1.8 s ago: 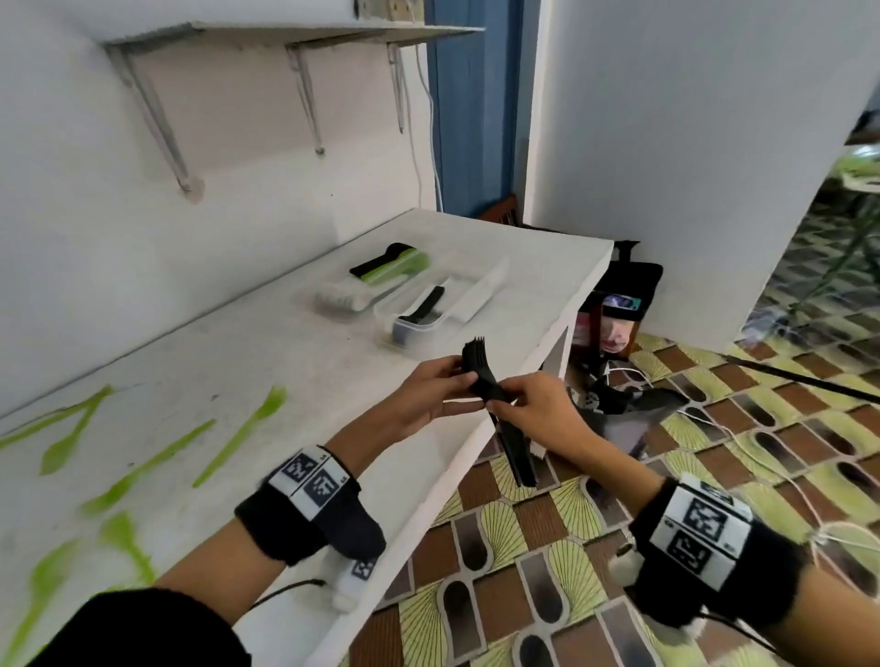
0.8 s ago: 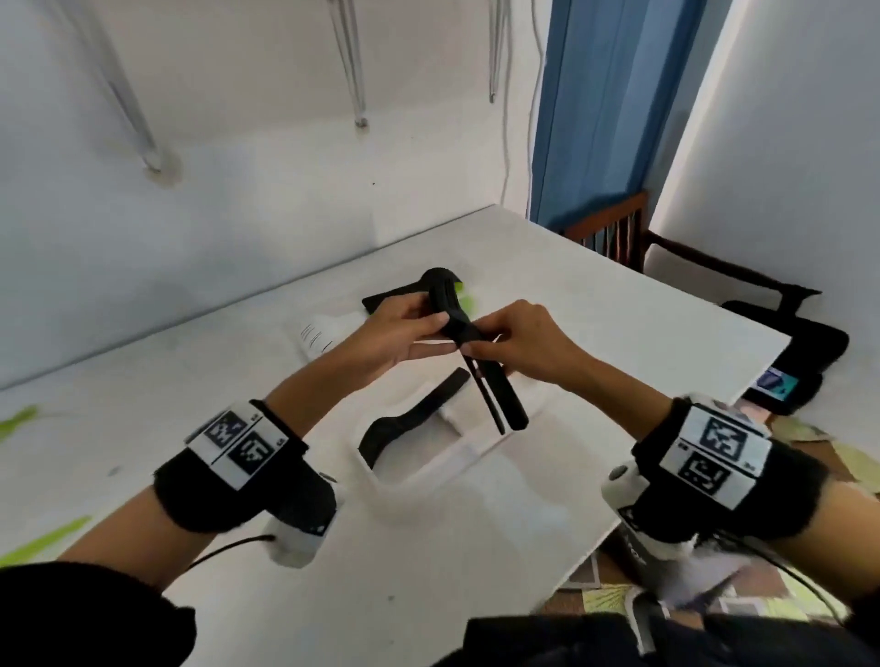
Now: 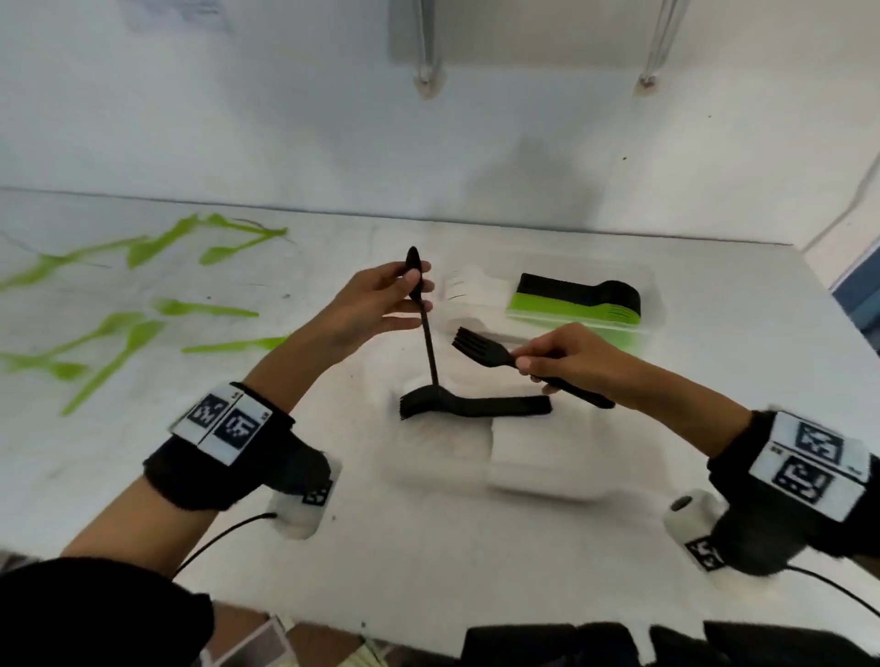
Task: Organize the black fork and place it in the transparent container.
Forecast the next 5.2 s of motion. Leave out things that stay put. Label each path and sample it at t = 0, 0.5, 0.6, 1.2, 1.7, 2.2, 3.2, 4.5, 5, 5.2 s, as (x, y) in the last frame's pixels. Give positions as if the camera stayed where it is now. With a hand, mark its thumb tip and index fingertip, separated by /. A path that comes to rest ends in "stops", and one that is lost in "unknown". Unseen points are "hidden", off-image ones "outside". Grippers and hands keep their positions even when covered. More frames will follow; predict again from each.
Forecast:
bunch of black plastic forks: (529, 367) (457, 418) (455, 417) (473, 413) stops
black plastic spoon: (424, 316) (441, 322) (443, 326) (448, 331) (510, 270) (566, 255) (564, 283) (577, 291) (567, 297) (568, 300)
left hand: (417, 270)/(433, 266) (447, 286)/(459, 284) (450, 292)/(463, 288) (461, 300)/(473, 293) (535, 235)/(550, 243) (576, 253)/(598, 255) (603, 297)/(594, 287) (565, 307)/(579, 289) (559, 281)/(574, 279) (561, 287)/(573, 289)
right hand: (516, 364)/(504, 362) (463, 419)/(449, 400) (459, 418)/(446, 397) (488, 384)/(483, 372) (612, 286)/(597, 277) (607, 298)/(608, 287) (610, 297)/(611, 274) (595, 312)/(597, 294) (615, 295)/(598, 278) (608, 292)/(596, 287)

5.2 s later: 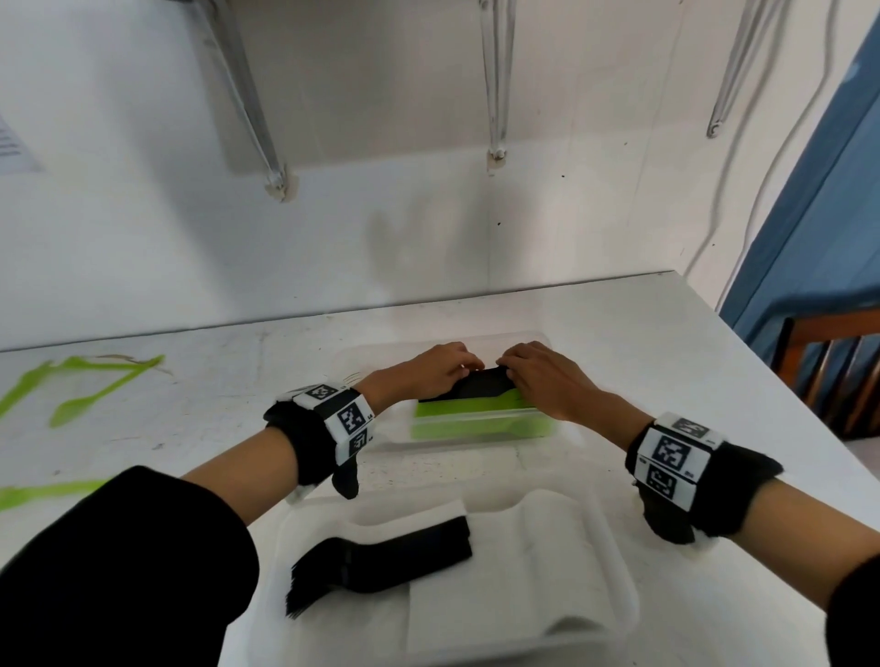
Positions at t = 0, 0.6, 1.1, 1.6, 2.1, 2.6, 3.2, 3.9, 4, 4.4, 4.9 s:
left hand: (463, 369)/(478, 366) (454, 370)/(477, 369) (461, 368)/(479, 366) (462, 356)/(477, 358) (346, 367)/(360, 360) outside outside outside outside outside outside
right hand: (510, 368)/(498, 360) (545, 355)/(502, 348) (529, 356)/(500, 351) (535, 346)/(498, 345) (399, 341)/(380, 340) (43, 519)/(6, 520) outside outside outside outside outside

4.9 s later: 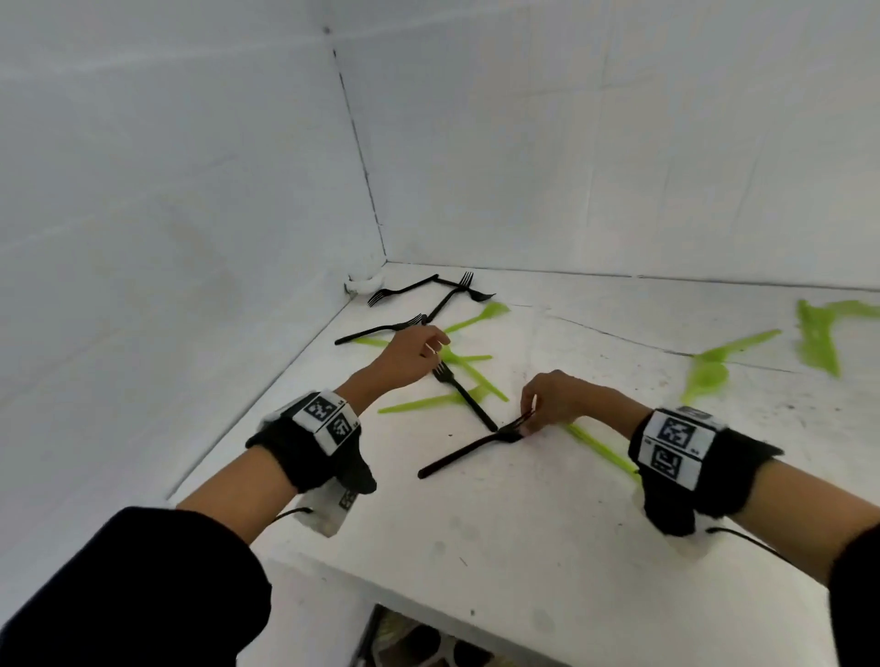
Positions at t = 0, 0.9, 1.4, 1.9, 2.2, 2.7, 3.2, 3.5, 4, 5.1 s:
black plastic fork: (476, 444) (462, 327) (431, 320) (430, 315) (455, 300) (477, 275) (492, 279) (491, 269) (473, 262) (446, 287)
black plastic fork: (465, 395) (453, 360) (343, 286) (406, 300) (414, 320) (367, 286) (380, 283) (381, 280) (384, 273) (387, 286)
black plastic fork: (425, 343) (425, 343) (425, 343) (432, 349) (444, 286) (476, 279) (490, 282) (488, 269) (486, 245) (457, 295)
black plastic fork: (378, 330) (378, 330) (378, 330) (378, 330) (391, 331) (363, 297) (373, 287) hidden hidden (374, 287)
black plastic fork: (403, 289) (403, 289) (403, 289) (403, 289) (403, 289) (403, 289) (409, 290) (412, 293) (415, 267) (407, 295)
black plastic fork: (465, 289) (465, 289) (465, 289) (465, 289) (465, 289) (465, 289) (465, 289) (460, 287) (471, 268) (429, 301)
black plastic fork: (448, 297) (448, 297) (448, 297) (448, 297) (448, 297) (448, 297) (448, 297) (448, 297) (448, 297) (428, 237)
left hand: (433, 354)/(445, 345) (422, 321)/(423, 314) (359, 241)/(369, 240) (409, 311)/(411, 305) (414, 334)/(412, 325) (381, 264)/(397, 262) (377, 302)/(375, 294) (381, 301)/(382, 294) (391, 273)/(389, 267) (397, 238)/(406, 231)
right hand: (519, 434)/(526, 420) (484, 289)/(487, 291) (431, 333)/(426, 330) (422, 332)/(439, 330) (444, 272)/(445, 273) (471, 288)/(495, 287) (480, 288)/(514, 288) (481, 279)/(490, 281) (472, 234)/(474, 234) (427, 256)/(431, 259)

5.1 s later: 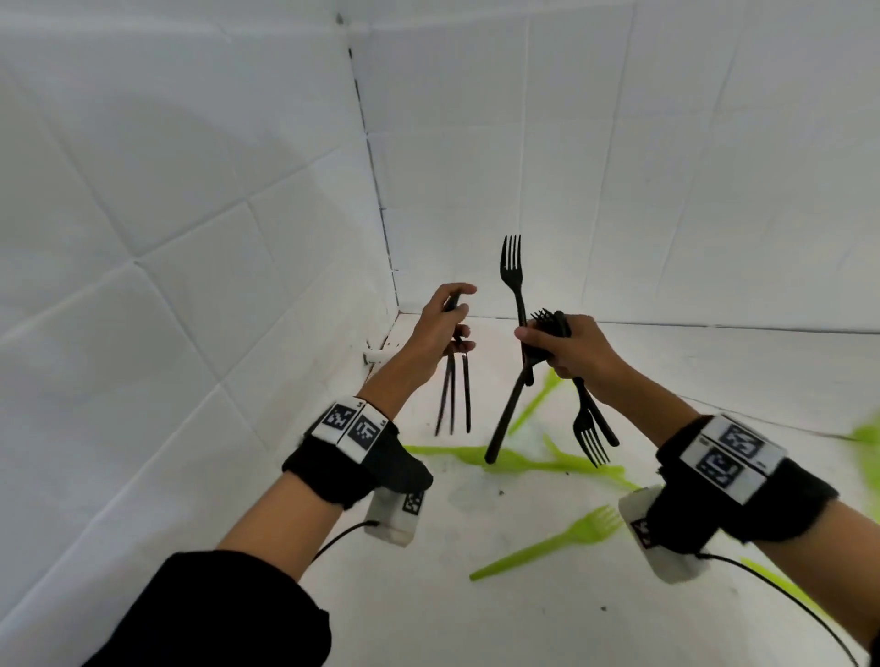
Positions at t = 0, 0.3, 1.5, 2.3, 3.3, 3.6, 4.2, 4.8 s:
black plastic fork: (580, 388) (665, 459) (793, 489) (792, 478) (684, 439) (682, 444) (668, 431) hidden
black plastic fork: (451, 369) (533, 387) (626, 482) (689, 474) (615, 466) (625, 460) (607, 473) (580, 471)
black plastic fork: (577, 391) (665, 464) (762, 498) (797, 472) (691, 447) (686, 451) (669, 436) hidden
black plastic fork: (445, 378) (542, 403) (637, 500) hidden hidden hidden hidden hidden
black plastic fork: (465, 371) (543, 399) (641, 488) hidden hidden hidden hidden hidden
black plastic fork: (517, 389) (586, 476) (645, 492) hidden hidden hidden hidden hidden
black plastic fork: (520, 305) (567, 383) (640, 490) hidden hidden hidden hidden hidden
left hand: (463, 304)/(477, 293) (553, 303)/(568, 318) (653, 432)/(680, 408) (703, 391)/(726, 391) (617, 401)/(634, 395) (597, 379)/(627, 390) (591, 391)/(603, 387) (532, 365)/(576, 390)
right hand: (517, 330)/(528, 336) (566, 408)/(583, 414) (734, 414)/(725, 401) (801, 389)/(782, 401) (751, 457)/(729, 450) (735, 463)/(706, 454) (699, 449)/(660, 451) (615, 446)/(589, 458)

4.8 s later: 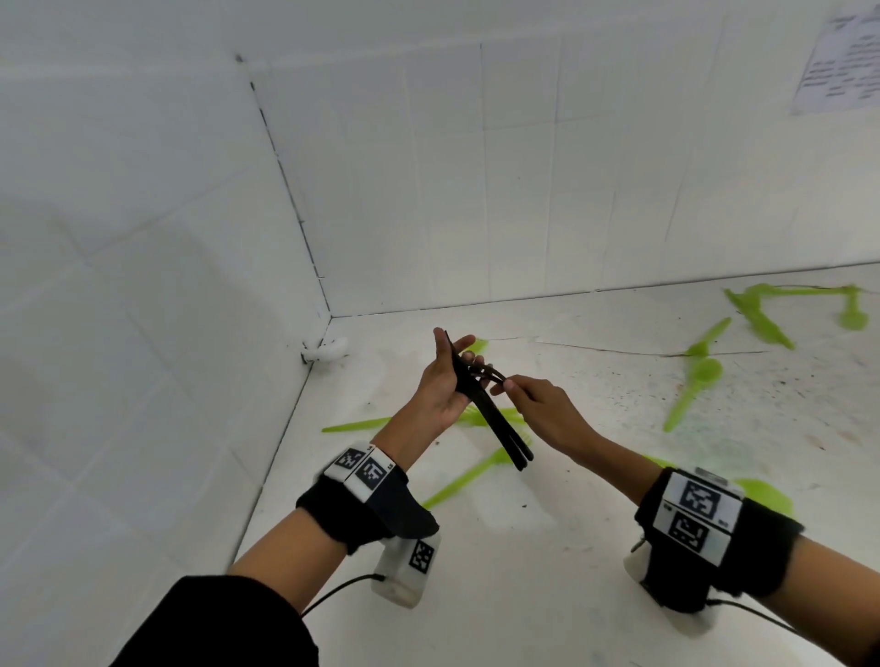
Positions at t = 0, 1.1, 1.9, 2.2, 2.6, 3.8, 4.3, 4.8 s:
black plastic fork: (487, 404) (580, 393) (585, 411) (588, 404) (577, 415) (573, 420) (602, 408) (790, 425)
left hand: (439, 328)/(475, 342) (548, 340)/(572, 347) (554, 353)/(573, 358) (553, 351)/(572, 348) (552, 361)/(567, 362) (551, 353)/(556, 365) (584, 339)/(585, 350) (763, 359)/(772, 354)
right hand: (508, 377)/(492, 393) (586, 388)/(578, 402) (608, 383)/(592, 375) (599, 384)/(581, 371) (588, 391)/(579, 398) (588, 406)/(568, 392) (608, 405)/(605, 395) (798, 447)/(786, 442)

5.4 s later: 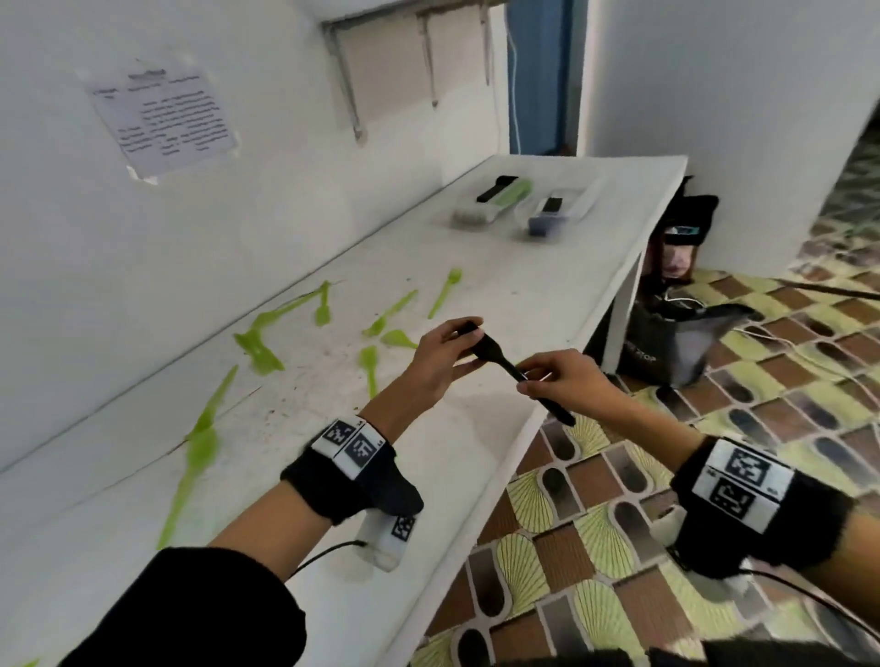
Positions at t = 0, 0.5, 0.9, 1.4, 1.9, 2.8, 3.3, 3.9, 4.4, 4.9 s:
black plastic fork: (514, 371) (634, 270) (663, 219) (659, 183) (583, 176) (561, 206) stops
left hand: (480, 335)/(484, 325) (612, 239)/(618, 230) (640, 198)/(646, 192) (630, 174)/(633, 167) (565, 188)/(560, 180) (558, 222)/(553, 218) (556, 221)/(545, 216) (551, 221)/(537, 215) (548, 224)/(530, 219) (544, 205)/(535, 202)
right hand: (514, 385)/(510, 373) (628, 277)/(627, 271) (660, 222)/(656, 221) (656, 190)/(650, 189) (588, 181)/(578, 177) (571, 207)/(559, 206) (562, 211)/(551, 209) (565, 204)/(545, 198) (562, 208)/(542, 201) (555, 195)/(540, 194)

